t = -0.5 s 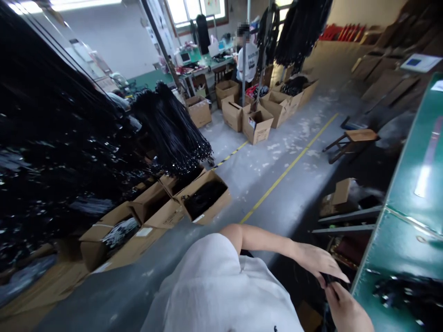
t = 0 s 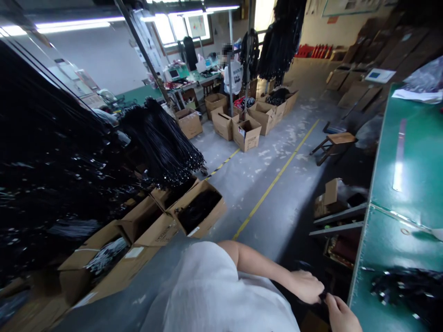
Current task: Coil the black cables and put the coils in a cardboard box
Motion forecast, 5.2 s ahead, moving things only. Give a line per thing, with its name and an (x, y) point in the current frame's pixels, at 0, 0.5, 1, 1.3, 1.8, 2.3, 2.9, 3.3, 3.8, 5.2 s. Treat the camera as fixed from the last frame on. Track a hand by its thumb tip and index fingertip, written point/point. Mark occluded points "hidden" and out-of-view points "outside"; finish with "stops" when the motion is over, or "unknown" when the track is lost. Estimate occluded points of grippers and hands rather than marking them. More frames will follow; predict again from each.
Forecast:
black cable: (323, 295) (332, 279) outside outside outside outside hidden hidden hidden hidden
stack of coiled black cables: (410, 290) (410, 290) (410, 290) (410, 290) (410, 290) (410, 290) (427, 296) outside (433, 295) (429, 292)
left hand: (324, 305)/(315, 298) (341, 306)/(353, 309) outside outside outside outside outside outside outside (438, 315)/(442, 317)
right hand: (325, 294)/(322, 301) (336, 289)/(342, 314) outside outside outside outside outside outside outside outside

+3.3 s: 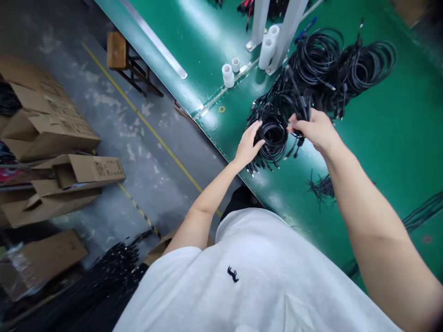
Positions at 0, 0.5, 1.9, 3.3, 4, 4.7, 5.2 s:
bunch of coiled black cables: (298, 113) (291, 118) (293, 142) (330, 132) (298, 118) (279, 123) (287, 124)
left hand: (267, 139)/(264, 121) (270, 143)/(264, 125) (271, 150)/(273, 145) (251, 129)/(249, 117) (258, 132)/(255, 125) unknown
right hand: (283, 126)/(284, 125) (265, 124)/(268, 126) (276, 148)/(277, 140) (308, 141)/(312, 134) (291, 111)/(285, 114) (257, 134)/(259, 130) (268, 125)/(264, 129)

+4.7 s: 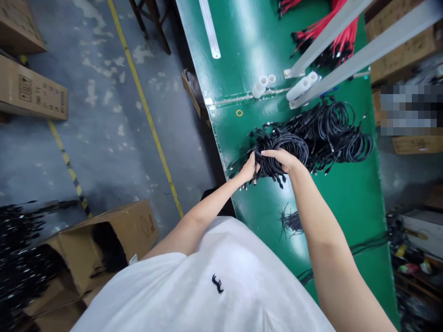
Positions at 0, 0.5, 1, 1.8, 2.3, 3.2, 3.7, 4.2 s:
stack of coiled black cables: (265, 155) (264, 157) (260, 157) (265, 144) (267, 136) (257, 152) (266, 136) (265, 125)
bunch of coiled black cables: (285, 154) (289, 157) (283, 152) (261, 163) (261, 163) (257, 171) hidden hidden
right hand: (264, 154)/(265, 151) (275, 150)/(269, 152) (260, 142)/(258, 143) (276, 193)/(271, 186) (227, 268)/(227, 270) (261, 172)/(256, 173) (256, 153)/(258, 148) (234, 222)/(230, 224)

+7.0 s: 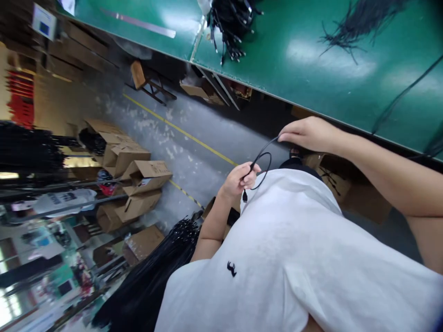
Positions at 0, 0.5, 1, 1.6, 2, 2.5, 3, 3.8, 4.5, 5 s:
black cable: (258, 170) (231, 156) (294, 142) (266, 147) (241, 138) (305, 147) (271, 146) (299, 150) (269, 129) (287, 151)
left hand: (251, 164)/(257, 171) (202, 147)/(212, 136) (284, 142)/(284, 148) (249, 130)/(264, 123) (219, 128)/(227, 116) (299, 150)/(297, 163) (249, 123)/(264, 136) (287, 138)/(293, 152) (277, 132)/(278, 132) (279, 143)/(294, 146)

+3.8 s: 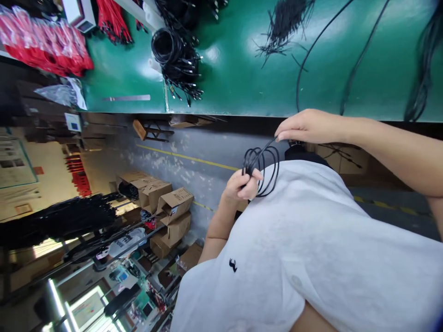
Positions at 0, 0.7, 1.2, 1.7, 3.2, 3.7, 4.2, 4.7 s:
black cable: (261, 171) (229, 164) (253, 173) (212, 169) (264, 168) (259, 181) (253, 198) (251, 176)
left hand: (245, 166)/(255, 176) (235, 166)/(241, 160) (240, 174)/(257, 167) (196, 168)/(196, 154) (268, 181)/(277, 181) (254, 188)/(260, 191) (248, 195)/(262, 202) (244, 172)/(258, 186)
right hand: (280, 137)/(279, 141) (295, 173)/(290, 176) (285, 133)/(287, 139) (322, 149)/(317, 150) (275, 162)/(284, 158) (268, 159)/(255, 160) (252, 184)/(256, 186) (258, 177)/(256, 174)

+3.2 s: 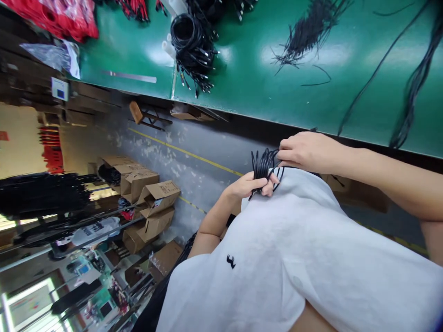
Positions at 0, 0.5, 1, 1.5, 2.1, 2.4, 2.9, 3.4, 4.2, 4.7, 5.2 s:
black cable: (265, 168) (258, 179) (249, 196) (251, 174) (261, 136) (267, 132) (270, 105) (272, 97) (243, 127) (246, 141) (243, 147)
black twist tie: hidden hidden hidden hidden outside outside (385, 22) (381, 9) (241, 131) hidden hidden
left hand: (268, 180)/(275, 183) (253, 185)/(257, 189) (247, 190)/(258, 201) (246, 168)/(256, 185) (260, 129)/(265, 149) (270, 128)/(265, 139) (263, 102)/(262, 121) (267, 94)/(271, 114) (243, 135)/(247, 141) (251, 143)/(255, 145) (251, 135)/(249, 137)
right hand: (276, 164)/(284, 161) (271, 159)/(257, 159) (250, 182)/(253, 185) (257, 176)/(255, 173) (265, 133)/(253, 138) (266, 126)/(261, 130) (392, 26)/(405, 39) (372, 49)/(372, 51) (248, 136)/(249, 140) (250, 145)/(254, 145) (249, 135)/(245, 136)

